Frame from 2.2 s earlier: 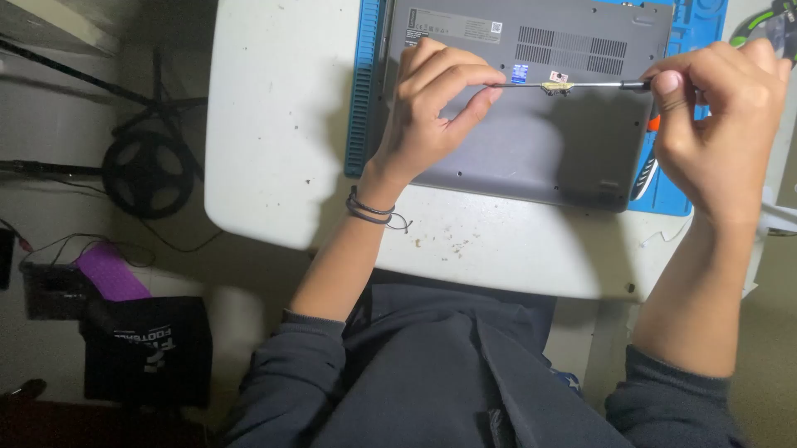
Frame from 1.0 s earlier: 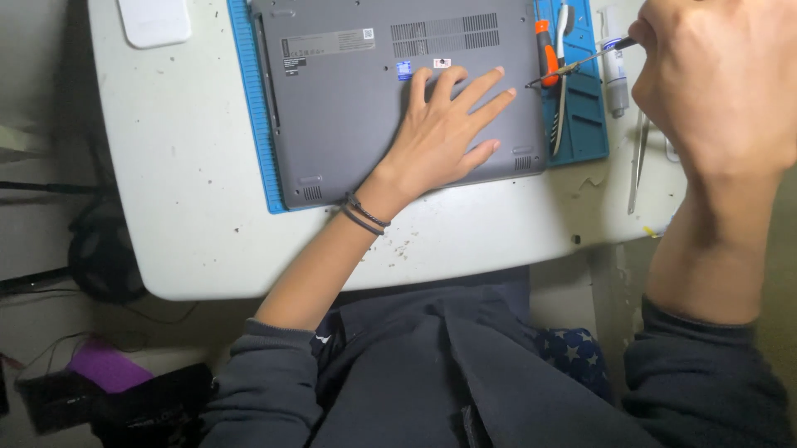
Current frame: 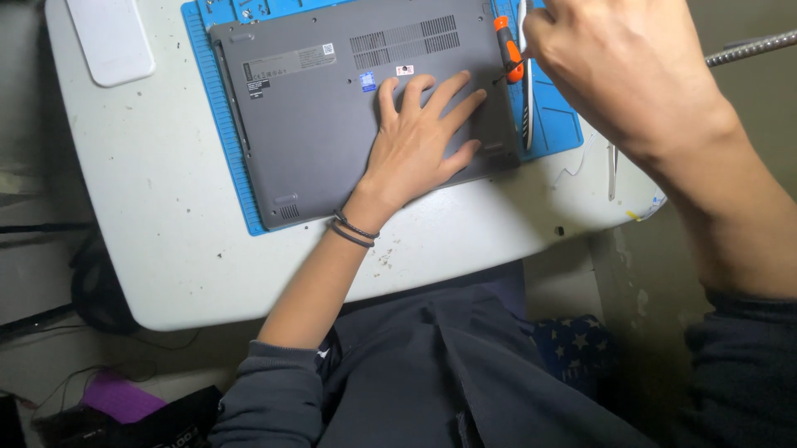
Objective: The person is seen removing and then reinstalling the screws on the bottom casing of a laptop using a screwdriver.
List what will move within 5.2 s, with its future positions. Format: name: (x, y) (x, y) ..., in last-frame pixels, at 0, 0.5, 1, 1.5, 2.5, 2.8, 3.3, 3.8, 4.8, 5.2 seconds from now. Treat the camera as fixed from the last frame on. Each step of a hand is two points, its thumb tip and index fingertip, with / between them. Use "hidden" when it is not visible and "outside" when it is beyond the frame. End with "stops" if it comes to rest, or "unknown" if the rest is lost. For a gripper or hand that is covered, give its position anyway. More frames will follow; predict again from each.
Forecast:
black-handled precision screwdriver: (519, 61) (521, 56) (531, 49) (526, 52) (507, 43) (504, 43) (506, 118) (483, 132) (460, 147) (465, 143)
left hand: (473, 141)/(480, 97) (475, 143)/(479, 96) (474, 142)/(478, 96) (476, 143)/(477, 96) (433, 101)/(430, 88) (426, 96)/(429, 92) (434, 152)/(424, 108) (436, 161)/(422, 107) stops
right hand: (586, 27)/(571, 49) (559, 33)/(559, 32) (543, 21)/(579, 15) (575, 27)/(577, 29) (549, 4)/(567, 20) (544, 1)/(564, 17) (514, 87)/(543, 88) (489, 97)/(525, 103) (503, 103)/(494, 118) (503, 96)/(498, 109)

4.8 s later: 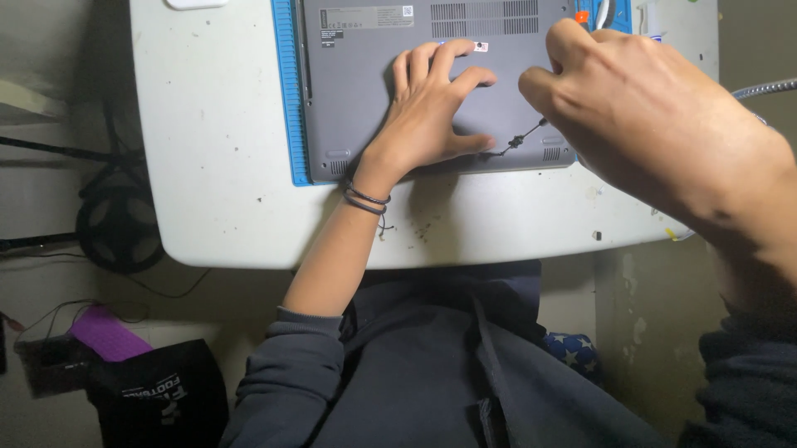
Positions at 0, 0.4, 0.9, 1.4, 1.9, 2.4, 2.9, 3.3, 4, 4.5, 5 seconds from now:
black-handled precision screwdriver: (534, 128) (538, 125) (545, 126) (563, 112) (571, 58) (572, 49) (568, 32) (542, 38) (537, 45) (522, 54) (509, 71)
left hand: (493, 148)/(490, 87) (491, 146)/(490, 87) (491, 145)/(490, 87) (473, 133)/(488, 100) (484, 108)/(479, 118) (479, 91)/(470, 112) (462, 66)/(483, 72) (463, 52)/(488, 31) (475, 67)/(480, 59) (469, 59)/(473, 71) (464, 79)/(461, 92)
right hand: (591, 89)/(577, 104) (591, 82)/(580, 96) (588, 98)/(603, 104) (588, 75)/(651, 85) (631, 19)/(636, 40) (637, 12)/(645, 29) (642, 1)/(638, 9) (611, 8)/(611, 15) (607, 5)/(605, 20) (590, 30)/(583, 31) (560, 35)/(554, 41)

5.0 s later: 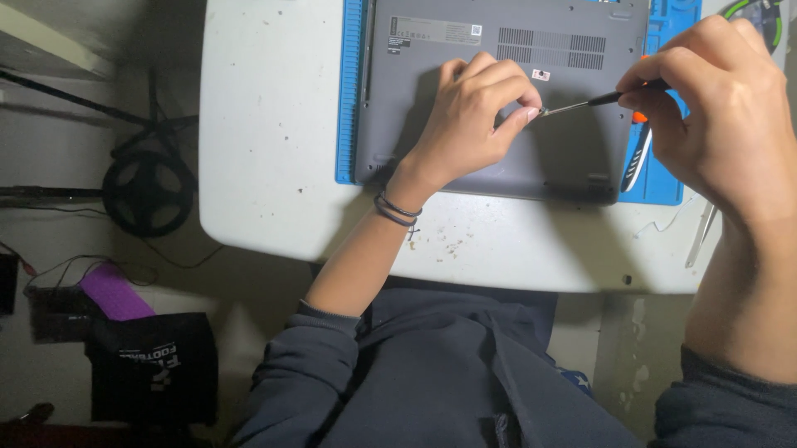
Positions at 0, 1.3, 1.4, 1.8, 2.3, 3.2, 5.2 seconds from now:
black-handled precision screwdriver: (575, 106) (561, 80) (559, 79) (561, 65) (558, 49) (538, 24) hidden
left hand: (528, 107)/(524, 119) (510, 65)/(516, 79) (506, 60)/(514, 76) (447, 20)/(459, 24) (440, 19)/(450, 16) (505, 85)/(527, 81) (484, 106)/(493, 127)
right hand: (632, 78)/(627, 84) (624, 47)/(620, 63) (634, 49)/(617, 70) (632, 42)/(621, 55) (637, 56)/(628, 58) (631, 7)/(606, 16) unknown

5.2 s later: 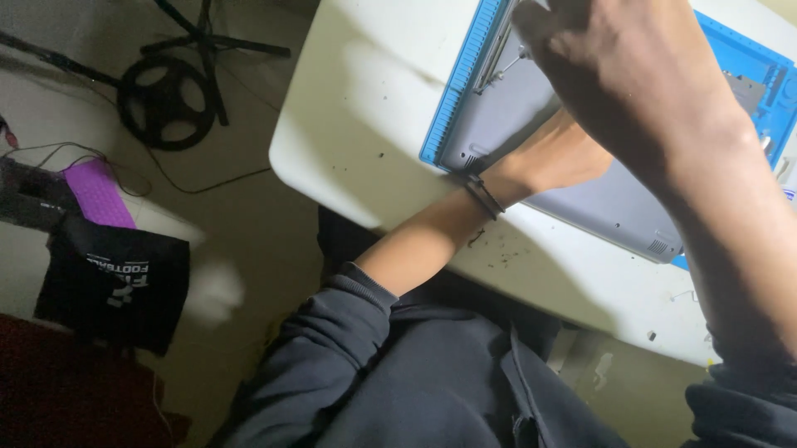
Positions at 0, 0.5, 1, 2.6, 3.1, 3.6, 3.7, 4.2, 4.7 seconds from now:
black-handled precision screwdriver: hidden hidden (530, 62) hidden hidden hidden (616, 65) (706, 118) (710, 132)
left hand: (582, 131)/(582, 155) (585, 127)/(585, 145) (578, 118)/(574, 146) (582, 124)/(582, 145) (590, 123)/(587, 135) (599, 125)/(605, 126) (589, 123)/(617, 120) (656, 74)/(660, 36) (674, 113)/(690, 102)

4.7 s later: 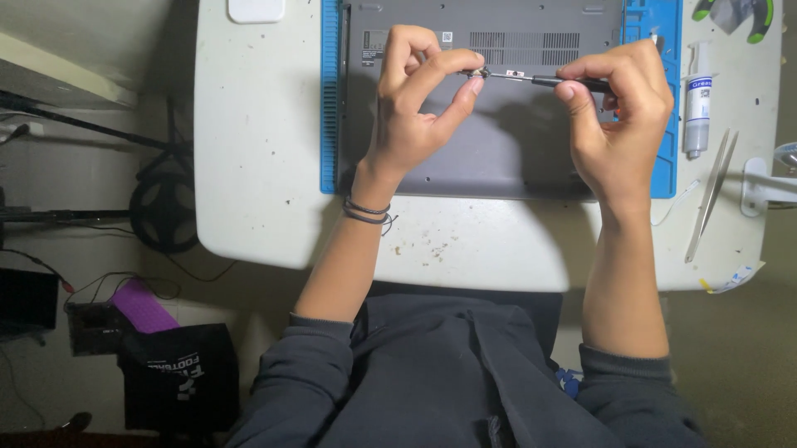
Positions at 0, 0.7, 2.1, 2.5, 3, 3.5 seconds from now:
black-handled precision screwdriver: (521, 77) (510, 87) (561, 76) (567, 82) (570, 83) (575, 78)
left hand: (475, 76)/(477, 61) (465, 80)/(468, 87) (458, 68)/(446, 66) (464, 75)/(452, 73) (467, 78)/(452, 72) (469, 87)/(459, 80)
right hand: (564, 73)/(564, 79) (559, 74)/(559, 90) (620, 67)/(609, 87) (627, 66)/(615, 90) (631, 70)/(619, 86) (633, 64)/(629, 73)

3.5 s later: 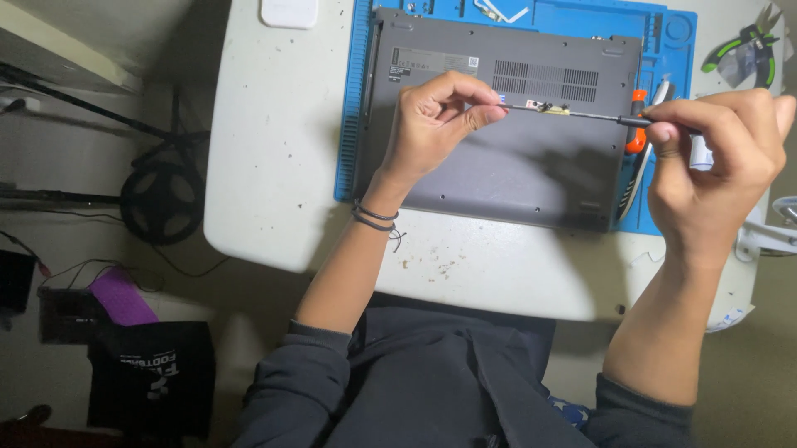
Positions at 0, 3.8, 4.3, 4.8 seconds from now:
left hand: (500, 115)/(491, 107) (388, 83)/(389, 84) (349, 82)/(357, 73) (350, 92)/(357, 79)

